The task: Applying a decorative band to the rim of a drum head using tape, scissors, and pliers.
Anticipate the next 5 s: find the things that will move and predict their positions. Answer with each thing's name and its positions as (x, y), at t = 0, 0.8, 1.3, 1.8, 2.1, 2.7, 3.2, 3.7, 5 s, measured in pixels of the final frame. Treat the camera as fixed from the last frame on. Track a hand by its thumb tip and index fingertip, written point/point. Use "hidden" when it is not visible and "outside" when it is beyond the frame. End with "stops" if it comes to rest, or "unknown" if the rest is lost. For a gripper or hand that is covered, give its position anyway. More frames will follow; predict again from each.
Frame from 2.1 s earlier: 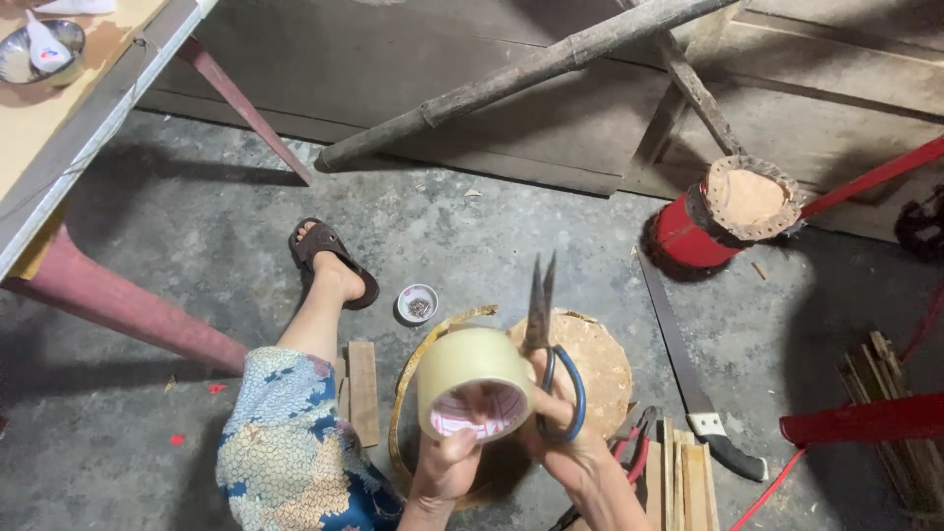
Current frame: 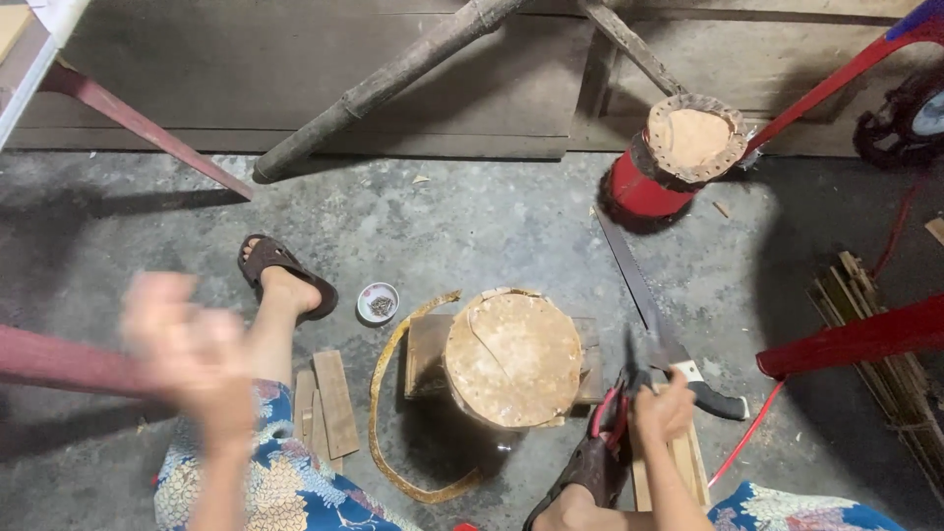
large scissors with dark loop handles: (637, 376) (694, 448) (684, 451) stops
round tan hide drum head: (512, 358) (492, 368) (490, 368) (491, 376) (491, 369) (484, 367) (491, 358) (499, 365) (514, 353)
left hand: (202, 325)/(174, 281) (431, 351)/(438, 322) (439, 345)/(445, 316) (458, 344)/(454, 308) (456, 331)/(449, 295) (428, 386)/(432, 345) (432, 323)/(446, 294) (447, 328)/(462, 302) (503, 310)/(513, 280)
right hand: (645, 393)/(671, 374) (659, 418)/(699, 423) (547, 348)/(552, 316) (541, 351)/(544, 316) (543, 346)/(540, 309) (538, 347)/(539, 314) (567, 385)/(588, 349) (569, 381)/(569, 346) (565, 340)/(569, 323)

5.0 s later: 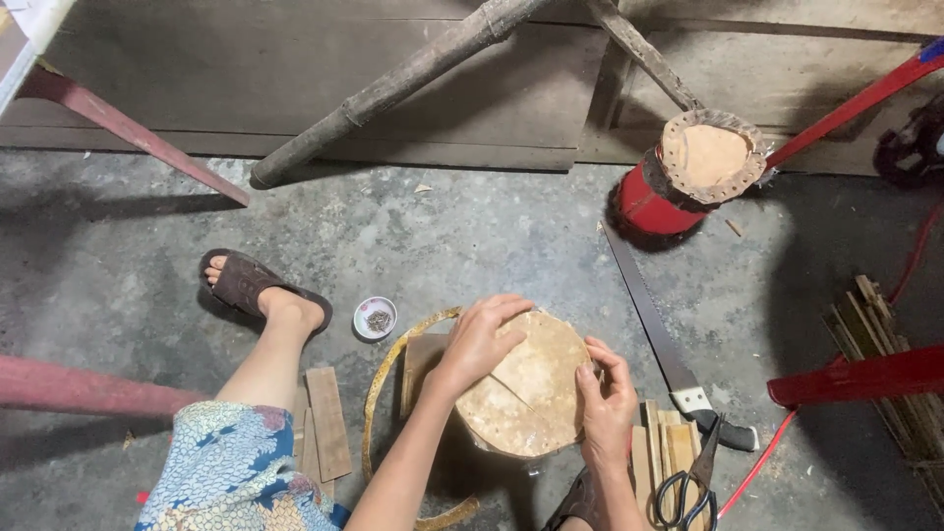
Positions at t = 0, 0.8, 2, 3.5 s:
round tan hide drum head: (524, 383) (539, 406) (520, 376) (526, 371)
left hand: (514, 337)/(526, 305) (515, 360)/(521, 371) (522, 318)/(528, 287) (435, 334)/(450, 311)
right hand: (579, 372)/(584, 353) (589, 419)/(594, 411) (612, 364)/(616, 337) (603, 378)/(613, 338)

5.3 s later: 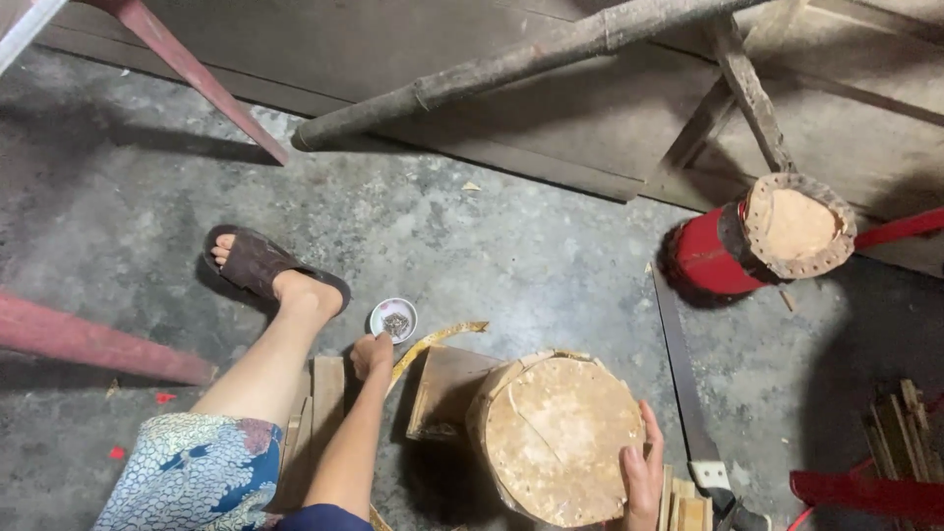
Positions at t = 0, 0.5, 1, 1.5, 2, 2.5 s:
left hand: (319, 287)/(311, 303) (325, 269)/(337, 275) (327, 289)/(314, 302) (332, 283)/(325, 296) (409, 327)/(403, 308) (354, 412)/(360, 409)
right hand: (628, 450)/(638, 408) (629, 443)/(638, 403) (631, 442)/(635, 403) (635, 444)/(651, 402) (660, 458)/(662, 417) (734, 485)/(745, 467)

